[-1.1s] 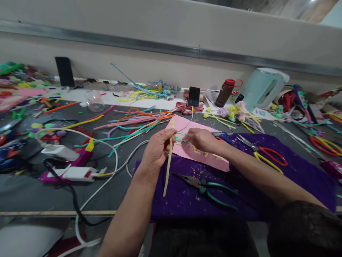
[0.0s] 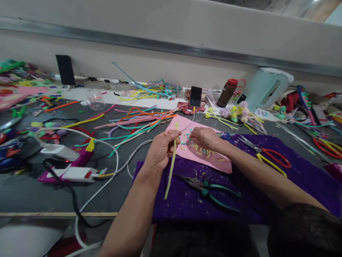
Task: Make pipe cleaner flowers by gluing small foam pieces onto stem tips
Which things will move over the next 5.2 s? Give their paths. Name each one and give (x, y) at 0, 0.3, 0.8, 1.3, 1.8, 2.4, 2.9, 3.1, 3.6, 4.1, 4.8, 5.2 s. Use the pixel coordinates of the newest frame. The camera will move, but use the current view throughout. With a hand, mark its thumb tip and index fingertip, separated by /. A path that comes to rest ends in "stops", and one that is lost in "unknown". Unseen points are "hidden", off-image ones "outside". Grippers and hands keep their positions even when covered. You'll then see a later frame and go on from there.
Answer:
yellow pipe cleaner stem: (173, 162) (173, 163) (173, 163) (180, 167) (182, 167) (199, 174) (199, 175) (199, 175) (201, 177) (202, 176) (202, 177) (202, 174)
left hand: (181, 133)/(181, 135) (181, 133)/(182, 138) (182, 134)/(182, 136) (189, 138)/(188, 144) (193, 139)/(192, 144) (212, 136)/(211, 139) (209, 144)/(206, 152) (209, 144)/(205, 153) (210, 146)/(207, 154) (209, 144)/(206, 149) (210, 146)/(206, 149) (207, 142)/(203, 146)
right hand: (193, 138)/(192, 139) (184, 139)/(184, 139) (194, 137)/(192, 138) (204, 140)/(201, 135) (205, 139)/(200, 138) (219, 137)/(218, 138) (213, 144)/(211, 147) (213, 146)/(211, 148) (214, 146)/(213, 149) (212, 143)/(210, 144) (213, 145)/(211, 147) (232, 133)/(236, 137)

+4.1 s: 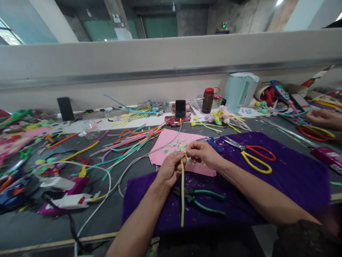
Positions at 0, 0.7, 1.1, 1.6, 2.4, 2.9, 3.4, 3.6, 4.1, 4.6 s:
yellow pipe cleaner stem: (183, 185) (182, 186) (182, 183) (180, 183) (178, 179) (179, 181) stops
blue hot glue gun: (212, 143) (212, 143) (210, 142) (211, 138) (210, 118) (208, 128) (205, 137) (203, 138) (203, 140) (202, 141)
left hand: (186, 153)/(185, 158) (187, 155)/(186, 159) (183, 152)/(181, 156) (182, 153)/(180, 157) (179, 151)/(178, 154) (178, 151)/(178, 154) (178, 150)/(179, 157) stops
right hand: (187, 152)/(188, 153) (187, 154)/(188, 156) (213, 138)/(219, 140) (214, 144)/(216, 144) (216, 126)/(215, 122) (214, 140)/(209, 139) (211, 151)/(215, 162) (210, 152)/(205, 153) (209, 155)/(208, 156) (208, 156)/(207, 157)

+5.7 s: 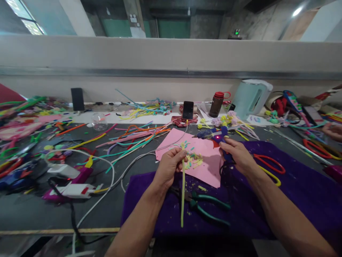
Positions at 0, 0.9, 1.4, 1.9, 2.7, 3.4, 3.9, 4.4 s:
yellow pipe cleaner stem: (183, 185) (185, 195) (179, 195) (178, 194) (177, 195) (176, 200) (178, 196) (177, 196)
blue hot glue gun: (215, 134) (211, 145) stops
left hand: (187, 151)/(186, 158) (201, 165)/(198, 175) (203, 169)/(200, 177) (203, 174)/(200, 181) (204, 175)/(202, 182) (201, 166)/(203, 175) stops
right hand: (221, 145)/(221, 147) (206, 170)/(203, 166) (213, 160)/(212, 163) (211, 166)/(211, 168) (210, 170)/(208, 172) (217, 156)/(209, 154) (209, 174)/(201, 160) (209, 174)/(202, 166)

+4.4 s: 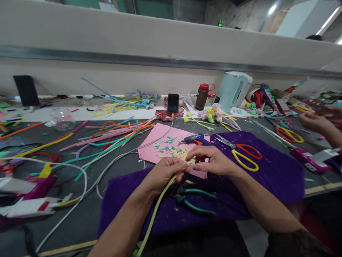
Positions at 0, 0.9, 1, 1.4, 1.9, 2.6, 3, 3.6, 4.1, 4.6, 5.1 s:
yellow pipe cleaner stem: (161, 197) (173, 194) (173, 193) (172, 190) (164, 185) (160, 182) (160, 183) (161, 186) (171, 191) (172, 189) (171, 193)
left hand: (188, 164)/(189, 174) (191, 166)/(190, 173) (191, 166)/(191, 173) (185, 159)/(184, 166) (180, 152)/(180, 157) (174, 149)/(174, 154) (175, 150)/(175, 154) (176, 151)/(177, 156) (182, 154)/(181, 159) (184, 155)/(181, 160) (184, 155)/(183, 163)
right hand: (194, 170)/(187, 162) (195, 167)/(187, 159) (193, 167)/(187, 159) (199, 162)/(194, 160) (190, 181)/(192, 181) (201, 158)/(196, 158) (195, 148)/(191, 149) (190, 147)/(190, 148) (188, 156)/(187, 156) stops

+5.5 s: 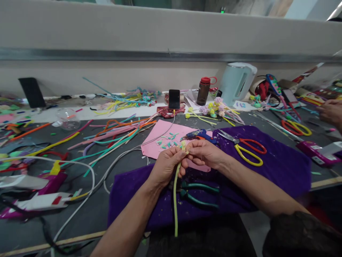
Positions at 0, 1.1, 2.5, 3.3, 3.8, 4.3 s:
yellow pipe cleaner stem: (175, 186) (173, 182) (169, 180) (168, 181) (167, 180) (166, 184)
left hand: (186, 151)/(185, 160) (186, 151)/(185, 158) (182, 149)/(180, 155) (181, 149)/(179, 155) (180, 147)/(179, 154) (184, 153)/(181, 159)
right hand: (189, 151)/(189, 154) (189, 150)/(189, 153) (236, 150)/(234, 151) (232, 151)/(227, 149) (217, 159)/(210, 161) (200, 144)/(193, 142)

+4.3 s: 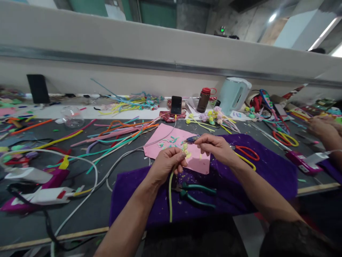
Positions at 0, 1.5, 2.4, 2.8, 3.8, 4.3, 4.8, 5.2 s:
yellow pipe cleaner stem: (170, 181) (173, 183) (169, 181) (169, 180) (170, 183) (168, 179) (167, 179) (169, 174)
blue hot glue gun: (193, 139) (193, 139) (199, 139) (206, 134) (217, 130) (213, 131) (209, 133) (205, 136)
left hand: (187, 154)/(184, 160) (190, 154)/(185, 159) (183, 150)/(181, 155) (184, 150)/(181, 155) (184, 151)/(182, 156) (179, 147)/(178, 153) (177, 146)/(176, 153) (172, 143)/(173, 146)
right hand: (202, 147)/(196, 145) (205, 146)/(204, 148) (207, 144)/(208, 143) (211, 139)/(211, 138) (216, 146)/(216, 134) (213, 148)/(211, 137) (212, 148)/(214, 147) (210, 148)/(210, 142)

